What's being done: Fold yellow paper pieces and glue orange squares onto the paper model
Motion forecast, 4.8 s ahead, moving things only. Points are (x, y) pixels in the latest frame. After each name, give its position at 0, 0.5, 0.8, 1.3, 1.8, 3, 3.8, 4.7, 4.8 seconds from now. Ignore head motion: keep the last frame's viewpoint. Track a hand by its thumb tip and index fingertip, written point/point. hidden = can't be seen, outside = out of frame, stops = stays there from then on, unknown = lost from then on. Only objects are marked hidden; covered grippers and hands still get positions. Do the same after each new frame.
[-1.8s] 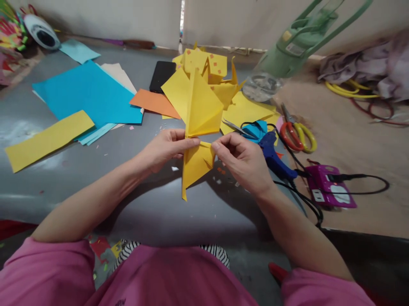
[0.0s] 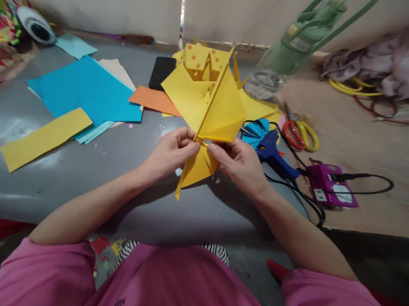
folded yellow paper piece: (206, 139) (213, 141) (212, 142) (199, 136) (189, 138) (198, 130) (196, 132) (214, 126) (206, 123)
left hand: (204, 143)/(200, 145) (203, 146)/(200, 148) (209, 144)/(199, 147) (200, 139)/(192, 142) (188, 140)/(185, 138) (209, 138)/(202, 136) (208, 139)/(204, 144) (197, 129)/(196, 132) (196, 125)/(192, 131)
right hand: (207, 144)/(203, 142) (204, 146)/(201, 142) (203, 146)/(199, 143) (215, 138)/(208, 147) (204, 150)/(212, 138) (210, 140)/(210, 153) (207, 144)/(209, 154) (218, 139)/(218, 152) (225, 132)/(214, 147)

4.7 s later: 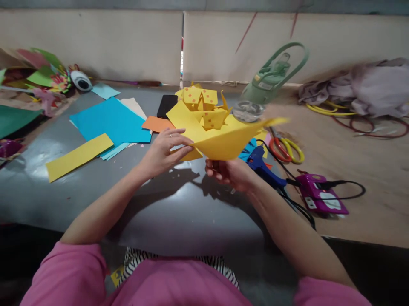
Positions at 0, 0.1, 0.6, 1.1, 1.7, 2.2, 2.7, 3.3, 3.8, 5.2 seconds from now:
folded yellow paper piece: (204, 144) (199, 142) (197, 149) (190, 147) (192, 143) (184, 177) (184, 182) stops
left hand: (192, 147)/(192, 149) (191, 144)/(189, 149) (192, 147)/(188, 153) (190, 145)/(183, 150) (191, 138)/(186, 144) (173, 172)/(181, 171) (169, 197)/(179, 189) (177, 207)/(183, 188) (177, 207)/(182, 189) (176, 204)/(180, 188)
right hand: (209, 154)/(210, 164) (212, 148)/(207, 160) (207, 148)/(205, 160) (207, 144)/(208, 157) (210, 144)/(213, 144) (191, 185)/(184, 187) (195, 179)/(192, 178) (190, 193)/(189, 184) (184, 193)/(184, 180) (190, 215)/(182, 203)

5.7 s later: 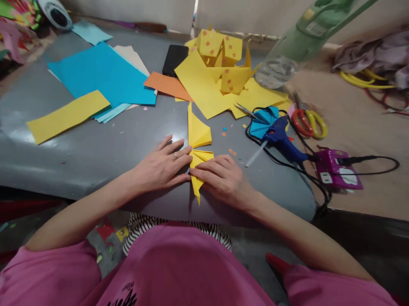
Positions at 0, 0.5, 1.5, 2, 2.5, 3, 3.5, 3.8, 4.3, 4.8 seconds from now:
folded yellow paper piece: (199, 150) (195, 151) (195, 143) (195, 142) (192, 142) (189, 154) (194, 158) (199, 144) (196, 139) (196, 145)
left hand: (191, 175)/(190, 161) (190, 172)/(191, 173) (189, 161)/(185, 164) (190, 161)/(193, 144) (191, 165)/(191, 148) (194, 197)/(192, 168) (200, 141)/(196, 147) (219, 116)/(211, 130) (215, 112)/(209, 123) (215, 109)/(217, 120)
right hand: (198, 175)/(191, 173) (209, 172)/(207, 166) (208, 165)/(208, 166) (207, 163)/(208, 165) (209, 163)/(210, 164) (205, 187)/(200, 168) (218, 151)/(209, 147) (226, 124)/(221, 123) (227, 130)/(222, 119) (224, 127)/(219, 127)

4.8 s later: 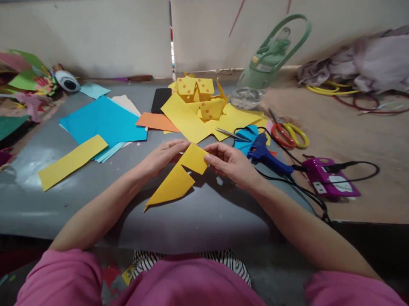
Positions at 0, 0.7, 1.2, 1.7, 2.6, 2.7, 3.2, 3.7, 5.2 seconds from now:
folded yellow paper piece: (182, 173) (182, 180) (182, 182) (182, 183) (186, 188) (187, 185) (186, 182) (183, 180) (195, 185)
left hand: (192, 141)/(198, 148) (195, 150)/(197, 151) (196, 149)/(192, 162) (196, 156)/(198, 162) (199, 154)/(200, 163) (197, 152)/(196, 161) (197, 148)/(192, 158) (197, 149)/(192, 159) (197, 151)/(193, 157)
right hand: (202, 155)/(201, 154) (201, 158)/(200, 158) (200, 158)/(200, 158) (201, 161)/(194, 152) (200, 162)/(193, 155) (201, 161)/(197, 152) (203, 158)/(201, 157) (205, 152)/(206, 160) (204, 155)/(209, 147)

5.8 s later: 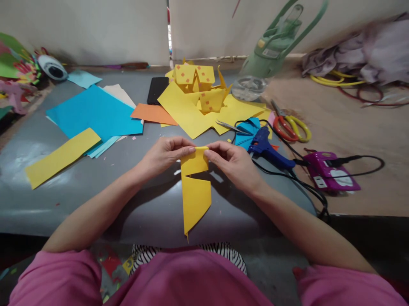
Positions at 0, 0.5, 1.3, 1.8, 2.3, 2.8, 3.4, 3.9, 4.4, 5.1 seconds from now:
folded yellow paper piece: (194, 182) (197, 184) (199, 179) (194, 181) (192, 182) (174, 165) (178, 155) (179, 154) (183, 157) (183, 154)
left hand: (198, 147)/(196, 152) (200, 148)/(197, 154) (197, 146)/(192, 154) (194, 147)/(192, 154) (198, 148)/(194, 156) (192, 140)/(187, 144) (203, 143)/(195, 146) (197, 144)/(193, 145) (198, 145)/(193, 149) (196, 144)/(191, 148)
right hand: (202, 151)/(202, 151) (202, 151)/(203, 153) (206, 147)/(206, 148) (204, 147)/(205, 151) (202, 148)/(205, 153) (210, 134)/(210, 138) (201, 142)/(204, 149) stops

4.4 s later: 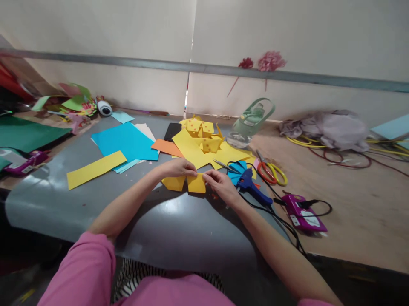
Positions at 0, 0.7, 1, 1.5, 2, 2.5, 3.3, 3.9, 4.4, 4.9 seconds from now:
folded yellow paper piece: (185, 182) (185, 180) (185, 181) (185, 179) (185, 179) (185, 179) (184, 179) (187, 186) (186, 177) (186, 173)
left hand: (197, 175)/(193, 177) (196, 174)/(192, 177) (196, 174)/(191, 177) (196, 171)/(193, 174) (195, 170)/(192, 173) (194, 172)/(191, 173) (194, 171)/(192, 172) (198, 178)/(196, 178) (193, 170)/(191, 171) (192, 166)/(189, 166)

